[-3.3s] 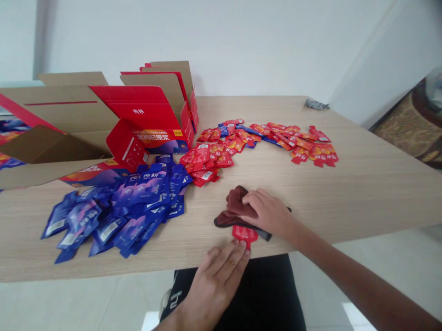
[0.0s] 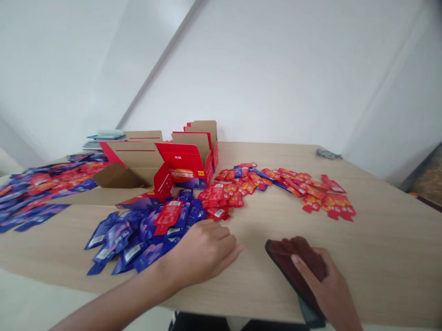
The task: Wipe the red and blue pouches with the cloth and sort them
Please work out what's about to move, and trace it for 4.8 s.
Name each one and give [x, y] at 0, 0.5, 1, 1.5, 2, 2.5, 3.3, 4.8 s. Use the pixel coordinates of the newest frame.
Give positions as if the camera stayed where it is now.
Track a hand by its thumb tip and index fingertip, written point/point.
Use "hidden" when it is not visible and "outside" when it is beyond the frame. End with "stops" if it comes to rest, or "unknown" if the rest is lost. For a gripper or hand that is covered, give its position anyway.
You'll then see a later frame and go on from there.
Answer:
brown cloth: [296, 264] [292, 265] [293, 265] [294, 266] [293, 264] [292, 263] [293, 265] [288, 270]
red pouch: [168, 215] [168, 215] [169, 217] [168, 209] [215, 183] [228, 194] [249, 199] [258, 198]
left hand: [237, 248]/[224, 254] [212, 234]/[205, 229] [174, 236]/[175, 213] [160, 219]/[167, 213] [213, 187]/[220, 180] [229, 206]/[226, 204] [239, 208]/[235, 207] [320, 210]/[320, 202]
right hand: [296, 256]/[304, 254] [295, 259]/[302, 256] [296, 259]/[302, 256] [296, 259]/[301, 255] [295, 258]/[302, 255] [295, 259]/[301, 256] [297, 257]/[301, 257] [288, 282]/[291, 268]

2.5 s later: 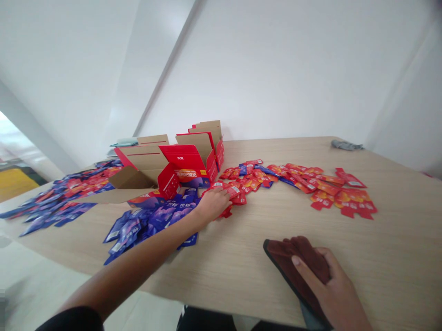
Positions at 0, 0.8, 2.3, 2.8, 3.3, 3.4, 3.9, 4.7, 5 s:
brown cloth: [294, 263] [294, 265] [288, 270] [291, 278] [321, 318] [326, 320] [323, 258] [283, 242] [274, 246]
red pouch: [229, 191] [252, 197] [262, 196] stops
red pouch: hidden hidden [330, 187] [327, 202] [292, 246] [287, 251] [279, 257] [274, 269] [273, 272]
left hand: [230, 204]/[228, 201] [241, 206]/[237, 204] [331, 207]/[332, 199] [333, 222]/[325, 218] [287, 285]/[296, 270] [280, 302]/[290, 278] [270, 317]/[282, 299] [265, 318]/[279, 310] [265, 318]/[279, 309]
right hand: [297, 259]/[307, 257] [298, 257]/[306, 257] [288, 283]/[293, 268] [295, 292]/[299, 275] outside/[316, 301] outside/[320, 293] [322, 249]/[331, 249] [283, 250]/[292, 243] [278, 253]/[283, 246]

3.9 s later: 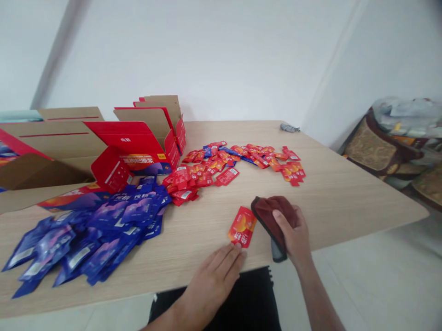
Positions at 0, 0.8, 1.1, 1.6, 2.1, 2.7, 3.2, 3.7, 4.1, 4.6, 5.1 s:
brown cloth: [274, 218] [245, 213] [238, 218] [232, 233] [232, 239] [243, 218] [251, 199] [274, 207] [275, 208] [277, 209] [276, 212]
red pouch: [242, 226] [239, 237] [238, 239] [239, 233] [241, 227] [236, 238] [239, 232] [242, 233] [235, 248] [227, 240] [226, 237]
left hand: [236, 275]/[245, 257] [232, 277]/[243, 267] [233, 277]/[243, 266] [232, 276]/[242, 267] [231, 274]/[242, 266] [231, 275]/[242, 265] [231, 276]/[243, 265] [228, 275]/[244, 260] [225, 273]/[236, 264] [215, 222]/[216, 218] [248, 280]/[246, 252]
right hand: [274, 211]/[279, 210] [246, 219]/[252, 212] [241, 223]/[245, 216] [236, 239]/[239, 231] [238, 238]/[244, 231] [244, 225]/[252, 218] [251, 202]/[257, 196] [272, 206]/[287, 205] stops

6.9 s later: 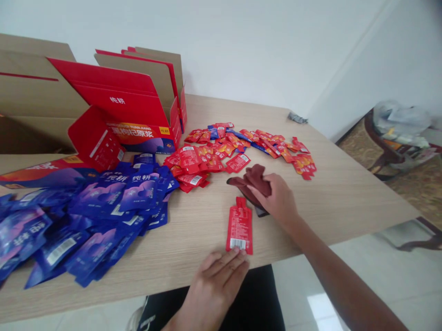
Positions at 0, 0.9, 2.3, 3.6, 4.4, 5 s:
brown cloth: [251, 184] [289, 213] [283, 214] hidden [275, 219] [286, 229]
red pouch: [240, 229] [253, 253] [234, 156] hidden hidden hidden
red pouch: hidden hidden hidden hidden [275, 148] [259, 171]
left hand: [242, 278]/[252, 264] [233, 283]/[250, 263] [240, 167]/[243, 164] [280, 157]/[284, 148] [274, 157]/[274, 150] [265, 169]/[262, 163]
right hand: [252, 190]/[261, 184] [293, 210]/[298, 208] [289, 213]/[291, 211] unknown

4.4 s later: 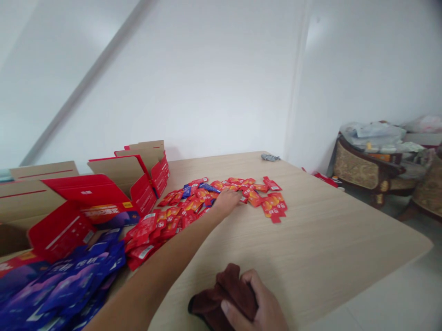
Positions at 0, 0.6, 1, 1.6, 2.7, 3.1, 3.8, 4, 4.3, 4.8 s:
brown cloth: [224, 296] [227, 311] [247, 299] [253, 296] [184, 293] outside outside [180, 302] [214, 255] [246, 289]
red pouch: [240, 196] [220, 226] [209, 210] [184, 321] outside [180, 312] [171, 326] outside [174, 325] outside
left hand: [241, 206]/[241, 198] [224, 223]/[224, 217] [209, 212]/[204, 213] [190, 303]/[191, 271] outside outside outside outside outside outside
right hand: [227, 304]/[235, 295] [228, 309]/[238, 298] [246, 293]/[252, 277] [249, 285]/[259, 266] [187, 301]/[191, 289] outside outside [180, 313]/[184, 306] [212, 258]/[221, 250] [238, 284]/[263, 281]

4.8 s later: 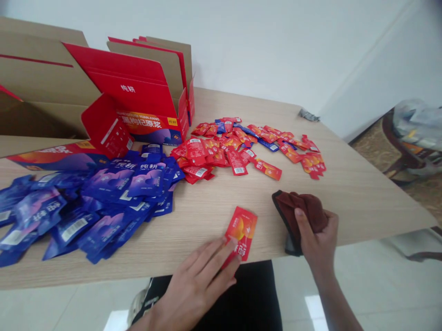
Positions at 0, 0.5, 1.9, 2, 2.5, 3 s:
brown cloth: [298, 215] [296, 214] [236, 209] [237, 198] [234, 220] [248, 226]
red pouch: [241, 234] [248, 241] [242, 235] [242, 231] [243, 245] [238, 234]
left hand: [230, 274]/[239, 259] [226, 245]/[234, 235] [242, 275]/[253, 261] stops
right hand: [297, 211]/[313, 214] [295, 210]/[310, 212] [241, 215]/[244, 206] [242, 203]/[246, 195] [240, 229]/[246, 222] [248, 231]/[257, 223]

